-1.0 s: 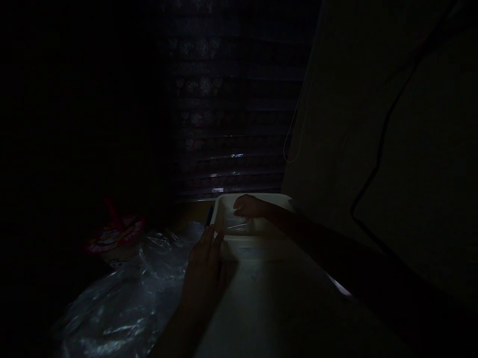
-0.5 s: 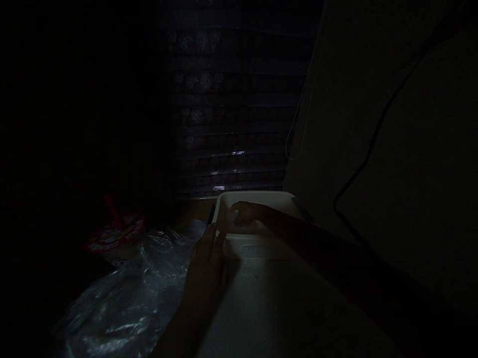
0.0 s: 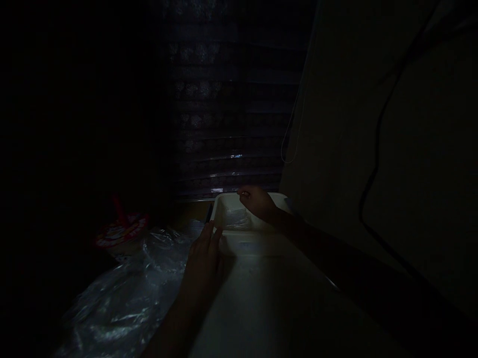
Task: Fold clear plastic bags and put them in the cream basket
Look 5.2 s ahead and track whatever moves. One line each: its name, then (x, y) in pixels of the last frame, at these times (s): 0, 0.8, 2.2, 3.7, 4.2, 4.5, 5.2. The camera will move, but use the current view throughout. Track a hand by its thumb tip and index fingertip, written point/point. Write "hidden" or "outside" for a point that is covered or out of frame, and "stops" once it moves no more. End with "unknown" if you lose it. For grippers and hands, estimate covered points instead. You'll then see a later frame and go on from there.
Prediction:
clear plastic bag: hidden (178, 248) (254, 326) (255, 323) (247, 328) (254, 328) (253, 317)
left hand: (217, 253)/(221, 227) (159, 250)/(173, 248) (249, 342)/(245, 347) outside outside outside outside/(254, 334)
right hand: (241, 198)/(236, 196) (250, 267)/(239, 263) (264, 297)/(260, 293) (278, 272)/(274, 278) (266, 312)/(265, 307) (279, 287)/(277, 293) (279, 352)/(272, 342)

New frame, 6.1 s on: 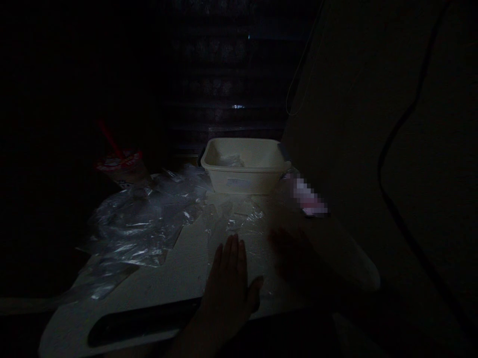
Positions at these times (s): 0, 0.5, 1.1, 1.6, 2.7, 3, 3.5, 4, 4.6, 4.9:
clear plastic bag: (238, 239) (237, 239) (237, 239) (234, 244) (234, 246) (234, 246) (234, 247) (234, 247) (234, 249) (235, 251)
left hand: (260, 282)/(244, 245) (268, 280)/(256, 249) (270, 289)/(258, 252) (274, 298)/(258, 259) (271, 304)/(265, 267) (269, 303)/(265, 266) (268, 303)/(265, 266) (268, 303)/(265, 267) (272, 310)/(265, 271) (273, 315)/(267, 276)
right hand: (279, 261)/(269, 239) (268, 284)/(256, 254) (269, 277)/(255, 250) (262, 267)/(247, 241) (255, 268)/(238, 250) (250, 245)/(237, 228) (242, 237)/(231, 218) (237, 225)/(228, 210) (237, 221)/(228, 211) (237, 214)/(230, 206)

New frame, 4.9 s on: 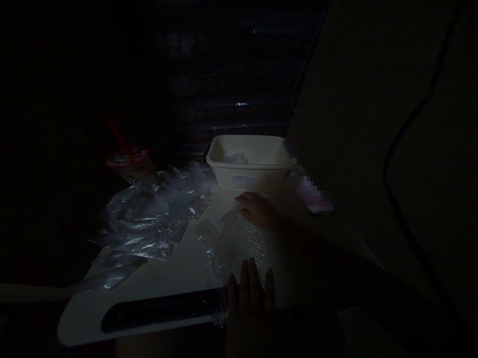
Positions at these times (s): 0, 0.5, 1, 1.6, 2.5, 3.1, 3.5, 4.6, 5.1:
left hand: (278, 310)/(272, 271) (259, 300)/(266, 271) (265, 307)/(265, 272) (267, 310)/(274, 278) (236, 203)/(235, 208) (238, 207)/(237, 209) (236, 201)/(236, 203) stops
right hand: (243, 210)/(236, 203) (241, 202)/(236, 201) (239, 198)/(234, 197) (241, 198)/(236, 196) (237, 201)/(234, 199) (240, 197)/(240, 202) (240, 201)/(236, 202) stops

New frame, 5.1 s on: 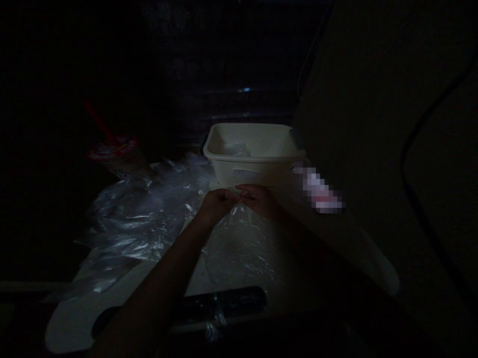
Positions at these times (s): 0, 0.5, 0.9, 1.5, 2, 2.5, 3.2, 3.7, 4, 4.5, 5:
left hand: (237, 197)/(234, 202) (235, 199)/(236, 205) (231, 194)/(230, 201) (239, 201)/(235, 209) (239, 203)/(235, 210) (239, 203)/(236, 209) (239, 202)/(236, 209) (228, 191)/(231, 195) (245, 241)/(256, 227) (261, 322)/(263, 272) (265, 326)/(265, 276)
right hand: (240, 200)/(232, 190) (238, 199)/(238, 202) (240, 198)/(239, 201) (241, 191)/(242, 196) (241, 192)/(242, 197) (241, 192)/(242, 196) (241, 193)/(240, 197) (242, 193)/(242, 195) (248, 194)/(243, 192) (238, 220)/(231, 209) (214, 211)/(212, 209)

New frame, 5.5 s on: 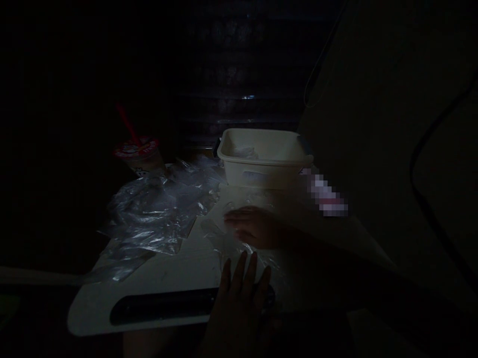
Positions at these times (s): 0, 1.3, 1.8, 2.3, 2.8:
left hand: (277, 322)/(274, 271) (294, 319)/(304, 290) (296, 317)/(298, 298) unknown
right hand: (235, 234)/(223, 224) (296, 229)/(296, 230) (289, 221)/(288, 217) (259, 226)/(256, 222) (250, 220)/(253, 229)

